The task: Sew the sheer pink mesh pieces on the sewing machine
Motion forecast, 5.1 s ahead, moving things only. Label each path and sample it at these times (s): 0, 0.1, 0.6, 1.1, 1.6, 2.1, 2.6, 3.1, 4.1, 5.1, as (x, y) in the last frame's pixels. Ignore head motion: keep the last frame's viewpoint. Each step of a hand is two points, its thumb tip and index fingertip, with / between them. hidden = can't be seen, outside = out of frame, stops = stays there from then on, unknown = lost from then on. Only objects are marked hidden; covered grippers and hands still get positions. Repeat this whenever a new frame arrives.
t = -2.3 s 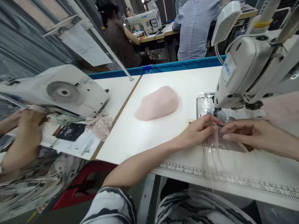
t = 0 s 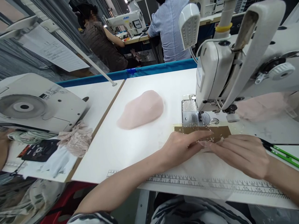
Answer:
sheer pink mesh piece: (206, 165) (207, 166) (202, 156) (207, 150) (208, 146) (205, 143) (204, 142) (204, 140) (206, 135) (206, 126)
left hand: (205, 143)/(209, 136) (205, 145)/(208, 141) (199, 139)/(198, 136) (203, 144)/(203, 138) (203, 142)/(204, 132) (203, 140)/(203, 129) (203, 136)/(203, 125) (204, 137)/(203, 124) (193, 152)/(198, 153) (207, 131)/(187, 139)
right hand: (215, 150)/(204, 152) (217, 153)/(206, 156) (205, 136)/(202, 137) (205, 128)/(204, 131) (214, 123)/(210, 118) (215, 132)/(203, 128) (215, 130)/(204, 126) (216, 129)/(205, 125) (219, 142)/(223, 150) (219, 125)/(207, 127)

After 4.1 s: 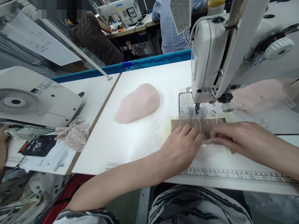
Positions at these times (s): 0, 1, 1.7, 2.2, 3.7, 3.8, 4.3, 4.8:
sheer pink mesh piece: (202, 128) (202, 118) (200, 126) (199, 123) (199, 121) (199, 121) (196, 113) (196, 112)
left hand: (189, 144)/(194, 145) (203, 123)/(183, 132) (195, 143)/(203, 135) (194, 135)/(202, 128) (192, 134)/(201, 127) (192, 134)/(201, 127) (192, 128)/(199, 120) (191, 126)/(199, 119)
right hand: (215, 134)/(219, 141) (215, 117)/(204, 119) (214, 133)/(205, 139) (216, 127)/(205, 133) (211, 126)/(204, 131) (211, 126)/(204, 131) (209, 122)/(202, 125) (210, 122)/(202, 124)

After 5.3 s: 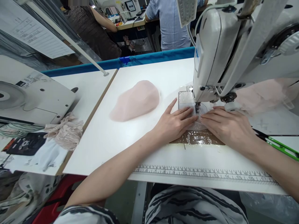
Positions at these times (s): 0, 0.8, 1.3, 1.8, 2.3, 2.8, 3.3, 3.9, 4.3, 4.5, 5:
sheer pink mesh piece: (196, 109) (195, 108) (195, 110) (196, 110) (195, 121) (198, 124) stops
left hand: (190, 123)/(198, 116) (191, 121)/(197, 115) (191, 120)/(196, 115) (193, 124)/(195, 113) (191, 123)/(194, 118) (195, 126)/(198, 118) (199, 131)/(199, 118) (198, 131)/(199, 117) (201, 151)/(202, 125) (195, 136)/(197, 130) (197, 137)/(200, 124)
right hand: (210, 120)/(202, 120) (209, 117)/(202, 116) (208, 116)/(202, 117) (211, 116)/(201, 117) (210, 124)/(199, 127) (214, 122)/(203, 117) (206, 120)/(201, 112) (206, 119)/(201, 113) (209, 123)/(202, 121) (203, 137)/(202, 130) (208, 131)/(200, 131)

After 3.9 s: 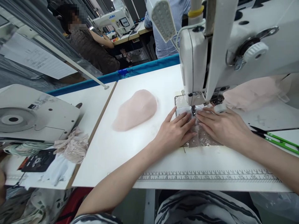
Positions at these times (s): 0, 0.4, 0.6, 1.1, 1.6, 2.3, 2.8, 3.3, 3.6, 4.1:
sheer pink mesh piece: (196, 126) (196, 125) (195, 127) (196, 126) (195, 125) (196, 123) (195, 120) (194, 118) (193, 116) (193, 114)
left hand: (196, 133)/(196, 120) (201, 153)/(199, 127) (193, 139)/(195, 133) (195, 139)/(197, 126) (190, 136)/(196, 127) (192, 133)/(196, 123) (191, 133)/(195, 124) (189, 134)/(195, 126) (190, 130)/(195, 123) (195, 137)/(193, 125)
right hand: (202, 121)/(198, 115) (205, 124)/(199, 124) (200, 139)/(200, 132) (205, 133)/(198, 134) (206, 132)/(198, 134) (206, 128)/(198, 131) (207, 127)/(197, 127) (204, 130)/(196, 129) (204, 126)/(197, 126) (206, 127)/(197, 127)

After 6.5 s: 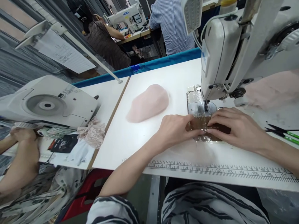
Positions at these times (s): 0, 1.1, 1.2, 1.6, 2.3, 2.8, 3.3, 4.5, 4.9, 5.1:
sheer pink mesh piece: (195, 146) (205, 140) (202, 141) (201, 148) (205, 145) (206, 145) (205, 145) (210, 158) (205, 157) (206, 144)
left hand: (201, 131)/(189, 127) (199, 123)/(207, 128) (200, 121)/(206, 127) (207, 129)/(208, 127) (204, 125)/(210, 120) (202, 124)/(205, 126) (204, 125)/(206, 127) (212, 133)/(215, 132) (205, 133)/(206, 135) (206, 132)/(203, 112)
right hand: (209, 129)/(209, 127) (211, 130)/(212, 129) (210, 129)/(213, 130) (207, 135)/(216, 130) (210, 122)/(212, 125) (212, 126)/(210, 124) (213, 127)/(210, 127) (223, 144)/(214, 144) (213, 134)/(211, 138) (212, 123)/(211, 127)

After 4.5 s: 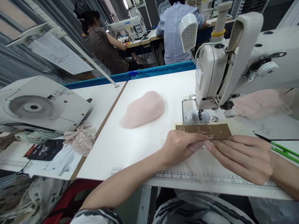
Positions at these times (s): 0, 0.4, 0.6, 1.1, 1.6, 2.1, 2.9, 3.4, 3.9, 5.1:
sheer pink mesh piece: (204, 167) (199, 166) (200, 152) (204, 148) (204, 142) (204, 138) (204, 135) (204, 134) (202, 129) (202, 123)
left hand: (205, 142)/(208, 140) (199, 142)/(200, 143) (200, 140)/(198, 121) (201, 141)/(205, 137) (201, 138)/(204, 128) (200, 134)/(204, 123) (201, 133)/(203, 121) (201, 131)/(203, 123) (193, 138)/(195, 143) (190, 121)/(199, 121)
right hand: (216, 153)/(207, 152) (207, 142)/(205, 147) (206, 131)/(204, 135) (205, 126)/(208, 132) (210, 126)/(202, 127) (210, 126)/(205, 123) (211, 126)/(205, 121) (211, 125)/(206, 120) (211, 143)/(206, 136) (216, 119)/(211, 121)

